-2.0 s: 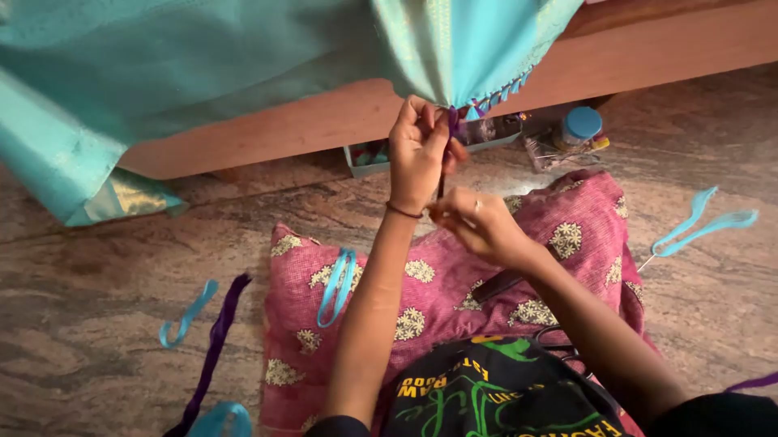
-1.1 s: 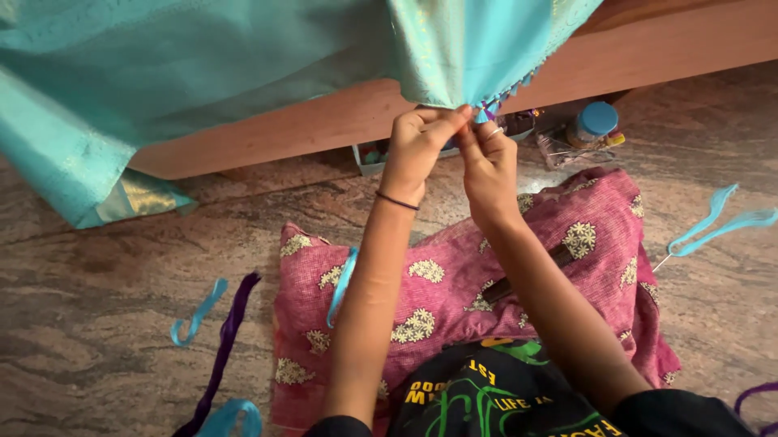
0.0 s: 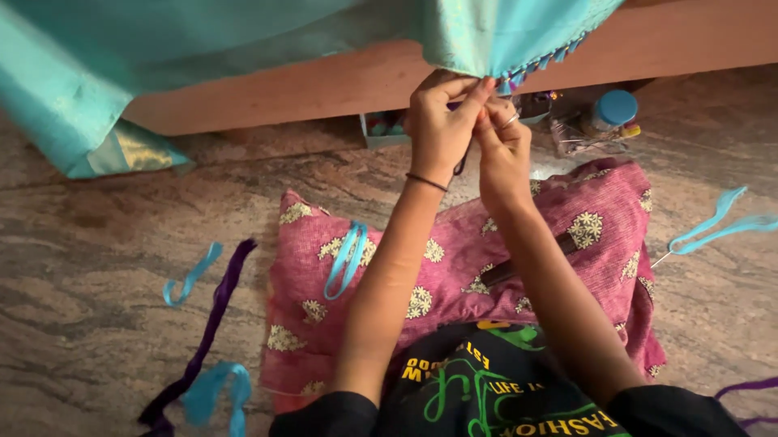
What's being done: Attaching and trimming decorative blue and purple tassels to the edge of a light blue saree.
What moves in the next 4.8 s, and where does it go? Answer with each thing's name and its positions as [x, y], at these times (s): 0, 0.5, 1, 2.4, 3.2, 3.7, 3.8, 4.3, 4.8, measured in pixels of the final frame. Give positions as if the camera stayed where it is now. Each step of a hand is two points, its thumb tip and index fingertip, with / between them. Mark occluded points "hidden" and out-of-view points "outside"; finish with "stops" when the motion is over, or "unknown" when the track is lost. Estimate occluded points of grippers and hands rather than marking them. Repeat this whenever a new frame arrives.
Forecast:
light blue saree: [286, 30] [518, 46] [523, 42] [293, 18] [288, 16] [270, 10] outside [248, 3] outside
purple tassel thread with needle: [461, 160] hidden hidden [474, 83] [470, 84] hidden hidden hidden hidden
blue tassel thread with needle: [346, 260] [346, 260] [346, 260] [479, 116] [477, 107] [425, 112] [423, 111] [460, 94] [497, 78]
left hand: [490, 82]/[485, 82] [494, 62]/[489, 64] [513, 56]/[507, 61] [477, 88]/[470, 81] [476, 90]/[473, 89] [458, 102]/[461, 87] [455, 96]/[459, 85] [481, 92]/[487, 81] [490, 100]/[496, 85]
right hand: [478, 112]/[468, 108] [428, 254]/[429, 235] [328, 337]/[312, 323] [476, 95]/[474, 81] [498, 102]/[508, 95] [464, 86]/[456, 79] [457, 84]/[449, 77] outside [565, 23]/[567, 29]

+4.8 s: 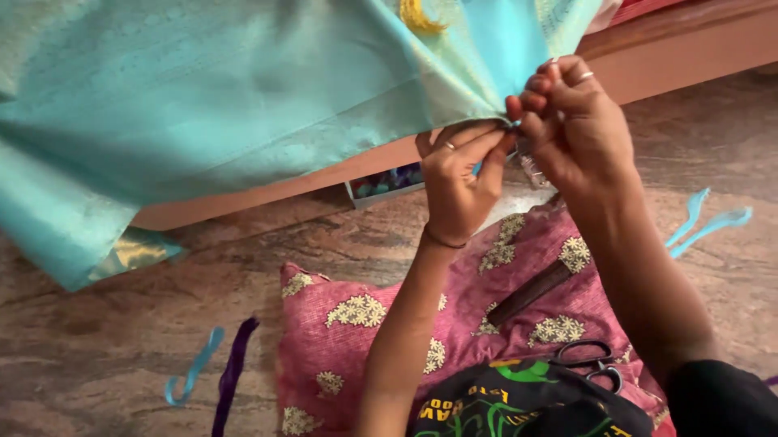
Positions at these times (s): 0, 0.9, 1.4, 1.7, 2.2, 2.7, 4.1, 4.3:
light blue saree: [286, 85] [283, 89] [292, 91] [288, 93] [282, 96] [280, 104] [264, 108] [266, 106]
purple tassel thread with needle: hidden [465, 172] [465, 182] [466, 133] [469, 132] [473, 130] hidden [459, 118]
blue tassel thread with needle: [515, 124] hidden hidden hidden [472, 180] [476, 187] [453, 140] [464, 161]
left hand: [506, 141]/[509, 128] [475, 138]/[487, 136] [471, 141]/[482, 139] [474, 137]/[475, 135] [463, 139]/[461, 127] [469, 140]/[469, 125] [445, 143]/[444, 132] [448, 152]/[416, 131]

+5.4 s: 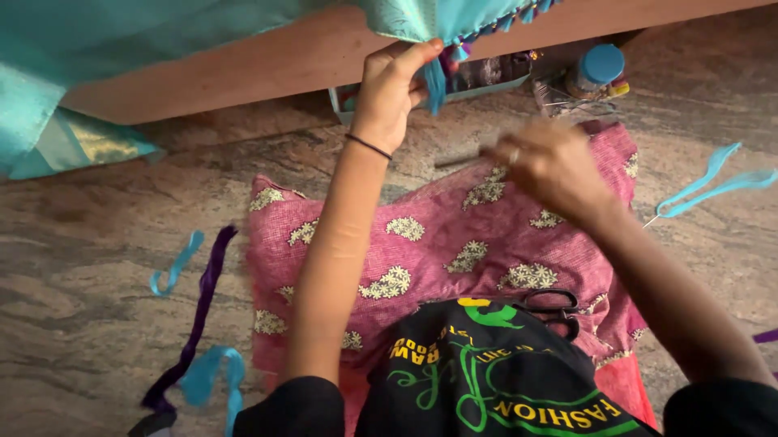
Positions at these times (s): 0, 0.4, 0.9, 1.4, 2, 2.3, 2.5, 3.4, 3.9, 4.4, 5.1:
light blue saree: [219, 19] [229, 8] [232, 6] [234, 8] outside [226, 2] outside outside outside outside outside
purple tassel thread with needle: [446, 66] [444, 90] [443, 74] [437, 77] [433, 100] [435, 128] [430, 101] [446, 79] [461, 124] [414, 122] hidden
blue tassel thread with needle: [434, 87] [432, 96] [431, 109] [419, 97] [426, 97] [427, 135] [440, 119] [445, 88] [452, 115] [411, 107] [440, 83]
dark brown comb: [511, 148] [487, 91] [499, 101] [537, 97] [493, 238] [464, 231] stops
left hand: [432, 45]/[439, 52] [425, 53]/[439, 53] [428, 55]/[441, 56] [433, 62]/[437, 70] [437, 78]/[446, 76] [431, 90]/[441, 91] [425, 98]/[422, 84] [434, 64]/[433, 68] [452, 91]/[453, 92] [422, 93]/[420, 86] [448, 90]/[448, 80]
right hand: [499, 155]/[486, 152] [496, 81]/[470, 81] [501, 104]/[497, 92] [498, 85]/[476, 73] [491, 213]/[490, 205] [458, 96]/[447, 92] [424, 71]/[413, 81] [514, 34]/[503, 29] [508, 48]/[499, 46] [500, 49]/[482, 52] [450, 62]/[438, 64]

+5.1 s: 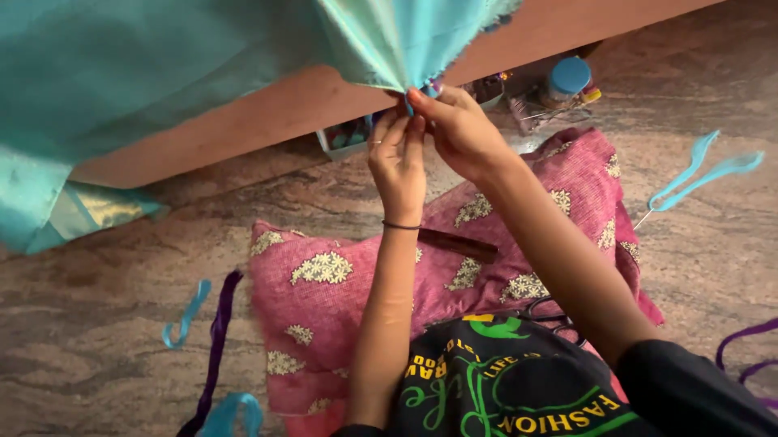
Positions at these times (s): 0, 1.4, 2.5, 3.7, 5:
light blue saree: [231, 51] [202, 72] [214, 71] [214, 70] [226, 75]
purple tassel thread with needle: hidden [422, 104] [484, 79] [480, 75] [418, 126]
blue tassel thread with needle: [410, 112] [442, 156] [489, 69] [494, 62] [416, 168]
left hand: [418, 117]/[417, 107] [353, 85]/[394, 80] [423, 94]/[426, 88] [415, 94]/[417, 98] [405, 99]/[407, 102]
right hand: [416, 92]/[406, 94] [508, 180]/[451, 206] [606, 83]/[544, 99] [622, 72]/[559, 78] [438, 267]/[425, 275]

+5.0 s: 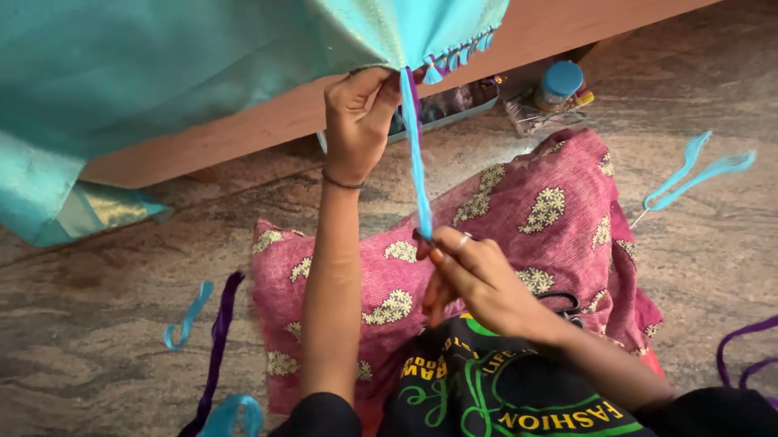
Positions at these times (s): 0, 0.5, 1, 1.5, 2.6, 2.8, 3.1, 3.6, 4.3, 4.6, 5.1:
light blue saree: [225, 53] [230, 39] [224, 40] [224, 42] [226, 46] [223, 36] [220, 29] [221, 29] [218, 32] [215, 29] [208, 21]
purple tassel thread with needle: [417, 109] [407, 109] [412, 126] [410, 104] [409, 100] [413, 106] [410, 101] [412, 97] [410, 114] [417, 136] [402, 86]
blue tassel thread with needle: [415, 152] [399, 125] [411, 146] [402, 119] [401, 110] [402, 113] [403, 117] [403, 113] [402, 118] [411, 149] [399, 121]
dark brown comb: [449, 237] [449, 237] [449, 237] [449, 237] [464, 85] [461, 72] [481, 108] [486, 103] [473, 267] [448, 240] [448, 240]
left hand: [405, 81]/[406, 86] [401, 98]/[418, 95] [402, 114]/[399, 96] [396, 80]/[405, 85] [391, 70]/[402, 71] [393, 73]/[404, 73] [394, 70]/[402, 71] [404, 84]/[411, 86] [406, 95]/[415, 94] [407, 102]/[416, 100] [386, 95]/[388, 78]
right hand: [436, 250]/[423, 259] [408, 188]/[400, 175] [400, 98]/[393, 104] [413, 123]/[408, 112] [471, 84]/[449, 89] [475, 76]/[448, 75] [476, 112]/[458, 107] [470, 98]/[451, 91] [475, 247]/[470, 253] [445, 138]/[428, 120] [402, 101]/[390, 101]

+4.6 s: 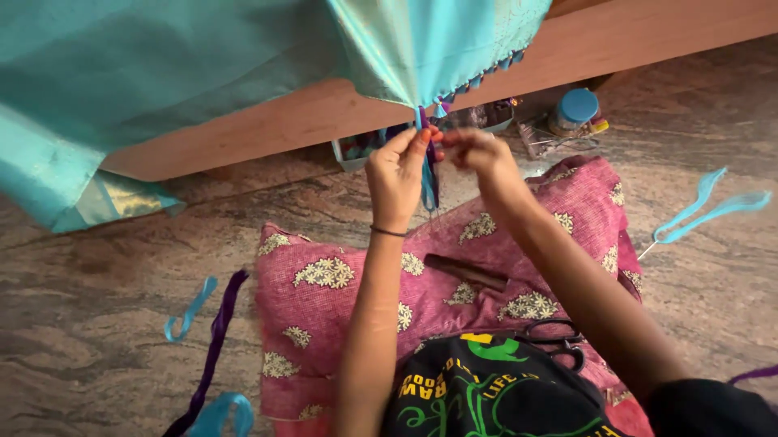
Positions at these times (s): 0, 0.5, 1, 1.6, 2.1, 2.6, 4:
light blue saree: [249, 53] [243, 46] [235, 24] [220, 9] [227, 10] [267, 12] [292, 6]
purple tassel thread with needle: [433, 164] [423, 115] [419, 113] [414, 135] [420, 126] hidden hidden
blue tassel thread with needle: [427, 176] [417, 148] [413, 122] [417, 155] [417, 133] [428, 127] [434, 133]
thin gold thread strand: hidden hidden hidden outside [489, 89] hidden hidden
left hand: [426, 132]/[435, 129] [406, 124]/[409, 107] [415, 113]/[417, 110] [413, 116]/[412, 117] [415, 111]/[416, 112] [422, 115]/[420, 114] [433, 107]/[428, 109]
right hand: [460, 165]/[444, 146] [421, 129]/[409, 128] [437, 122]/[434, 109] outside [546, 59]/[543, 60] outside/[758, 162] outside/[765, 336]

